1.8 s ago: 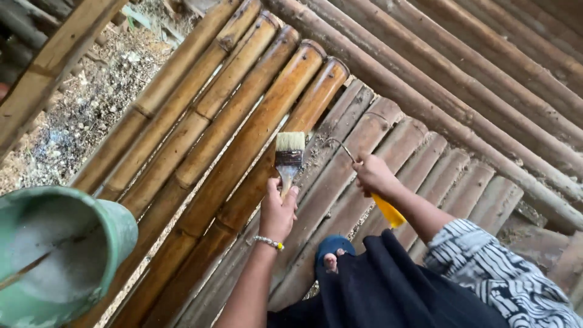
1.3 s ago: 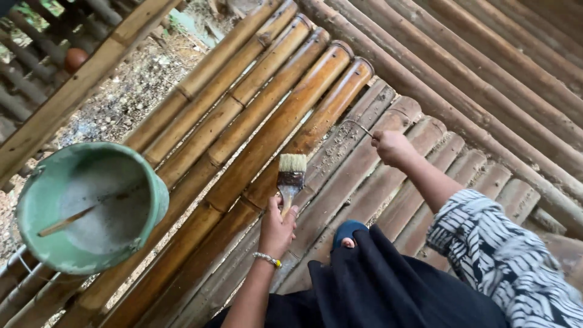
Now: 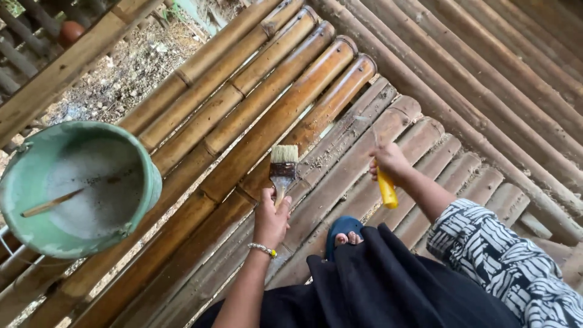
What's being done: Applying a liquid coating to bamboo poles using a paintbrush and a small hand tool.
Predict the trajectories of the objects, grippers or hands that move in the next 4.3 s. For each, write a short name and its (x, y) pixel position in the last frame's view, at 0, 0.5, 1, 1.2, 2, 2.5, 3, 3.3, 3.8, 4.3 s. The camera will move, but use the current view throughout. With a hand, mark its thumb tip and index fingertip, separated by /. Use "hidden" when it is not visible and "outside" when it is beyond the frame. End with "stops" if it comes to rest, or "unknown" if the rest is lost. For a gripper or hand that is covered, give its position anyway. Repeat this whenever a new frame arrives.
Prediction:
paintbrush with red-tipped handle: (282, 176) (282, 181) (285, 179) (300, 176) (296, 171) (303, 170) (337, 145) (333, 144) (303, 146) (289, 149)
yellow-handled metal hook tool: (383, 177) (367, 203) (368, 177) (370, 170) (380, 143) (428, 111) (411, 121) (408, 127) (394, 134) (377, 147)
left hand: (289, 197)/(281, 194) (288, 202)/(279, 197) (290, 199)/(281, 194) (305, 200)/(295, 195) (302, 195)/(291, 189) (303, 193)/(296, 188) (337, 168)/(326, 162) (332, 165)/(323, 159) (310, 167)/(300, 163) (295, 173)/(285, 167)
right hand: (372, 153)/(370, 156) (335, 177)/(332, 179) (355, 176)/(355, 178) (361, 174)/(359, 179) (364, 153)/(359, 158) (409, 120)/(402, 125) (394, 130)/(378, 133) (388, 130)/(380, 130) (381, 139)/(371, 135) (361, 149)/(354, 151)

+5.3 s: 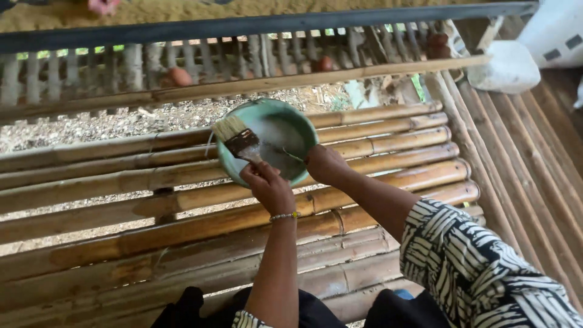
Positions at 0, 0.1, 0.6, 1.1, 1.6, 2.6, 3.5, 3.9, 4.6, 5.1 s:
paintbrush with red-tipped handle: (247, 149) (247, 145) (296, 121) (308, 133) (458, 196) (476, 199) (399, 203) (370, 225) (494, 224) (475, 229)
yellow-handled metal hook tool: (302, 160) (302, 163) (318, 157) (323, 170) stops
left hand: (261, 164)/(257, 164) (260, 159)/(258, 160) (299, 143)/(300, 140) (293, 183)/(296, 173) (328, 199)/(333, 189) (385, 227)/(392, 214) (353, 211)/(359, 203) (363, 219)/(367, 212) (384, 227)/(389, 220) (417, 235)/(421, 231)
right hand: (308, 161)/(309, 165) (303, 162)/(303, 164) (303, 126)/(308, 130) (329, 126)/(327, 127) (477, 200)/(481, 190) (469, 209)/(473, 202) (404, 211)/(404, 204) (368, 237)/(368, 230) (492, 226)/(495, 223) (474, 236)/(475, 231)

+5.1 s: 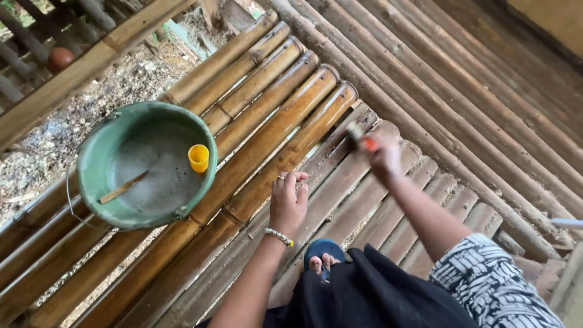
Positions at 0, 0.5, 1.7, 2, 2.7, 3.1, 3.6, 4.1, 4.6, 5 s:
paintbrush with red-tipped handle: (361, 138) (312, 191) (309, 165) (274, 196) (254, 197) (309, 150) (324, 92) (274, 84) (384, 107) (361, 140)
green plastic bucket: (147, 165) (147, 165) (147, 165) (161, 153) (191, 128) (228, 125) (226, 136) (227, 115) (234, 109) (249, 94)
left hand: (304, 187)/(305, 181) (282, 189)/(285, 182) (228, 197)/(230, 195) (190, 187)/(201, 195) (206, 170)/(196, 174) (230, 145)/(209, 153) (216, 150)/(158, 138) (192, 137)/(170, 115) (176, 123)/(166, 101) (264, 131)/(255, 97)
right hand: (363, 145)/(362, 139) (312, 198)/(310, 194) (312, 173)/(309, 169) (282, 210)/(276, 205) (264, 199)/(261, 198) (313, 165)/(306, 158) (326, 100)/(324, 94) (271, 83)/(272, 83) (385, 109)/(387, 104) (362, 153)/(362, 142)

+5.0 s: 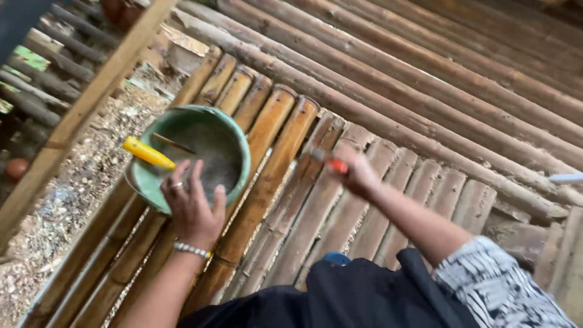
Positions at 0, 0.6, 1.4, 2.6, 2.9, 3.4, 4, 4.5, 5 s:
paintbrush with red-tipped handle: (324, 158) (322, 162) (322, 127) (303, 200) (313, 182) (265, 239) (305, 203) (290, 185) (306, 175)
left hand: (216, 188)/(196, 162) (250, 166)/(239, 152) (250, 166)/(239, 151) (249, 165)/(240, 150) (251, 167)/(242, 150) (256, 172)/(248, 155) (251, 181)/(251, 171) (250, 188)/(249, 180) (244, 192)/(244, 185)
right hand: (329, 169)/(326, 159) (317, 168)/(314, 163) (323, 138)/(324, 133) (309, 210)/(305, 199) (318, 196)/(313, 189) (265, 260)/(256, 254) (303, 205)/(308, 204) (292, 191)/(291, 187) (312, 173)/(313, 177)

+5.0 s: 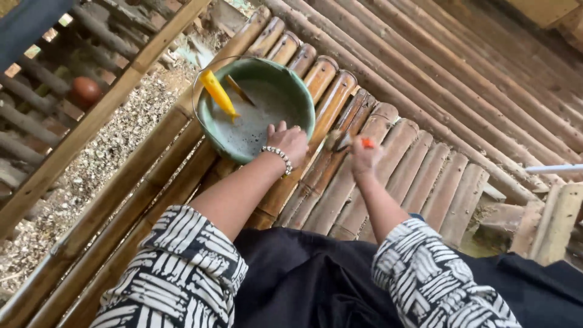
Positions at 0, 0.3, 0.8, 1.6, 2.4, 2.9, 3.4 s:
paintbrush with red-tipped handle: (350, 141) (349, 142) (316, 168) (318, 167) (327, 185) (340, 163) (343, 130)
left hand: (306, 146)/(301, 141) (305, 149)/(301, 137) (302, 152)/(297, 148) (293, 158)/(295, 149) (294, 155)/(291, 153) (295, 154)/(289, 155) (270, 125)/(263, 133)
right hand: (356, 140)/(355, 144) (350, 138)/(351, 140) (324, 178)/(322, 188) (317, 180)/(312, 172) (328, 195)/(329, 189) (337, 171)/(336, 166) (348, 128)/(345, 126)

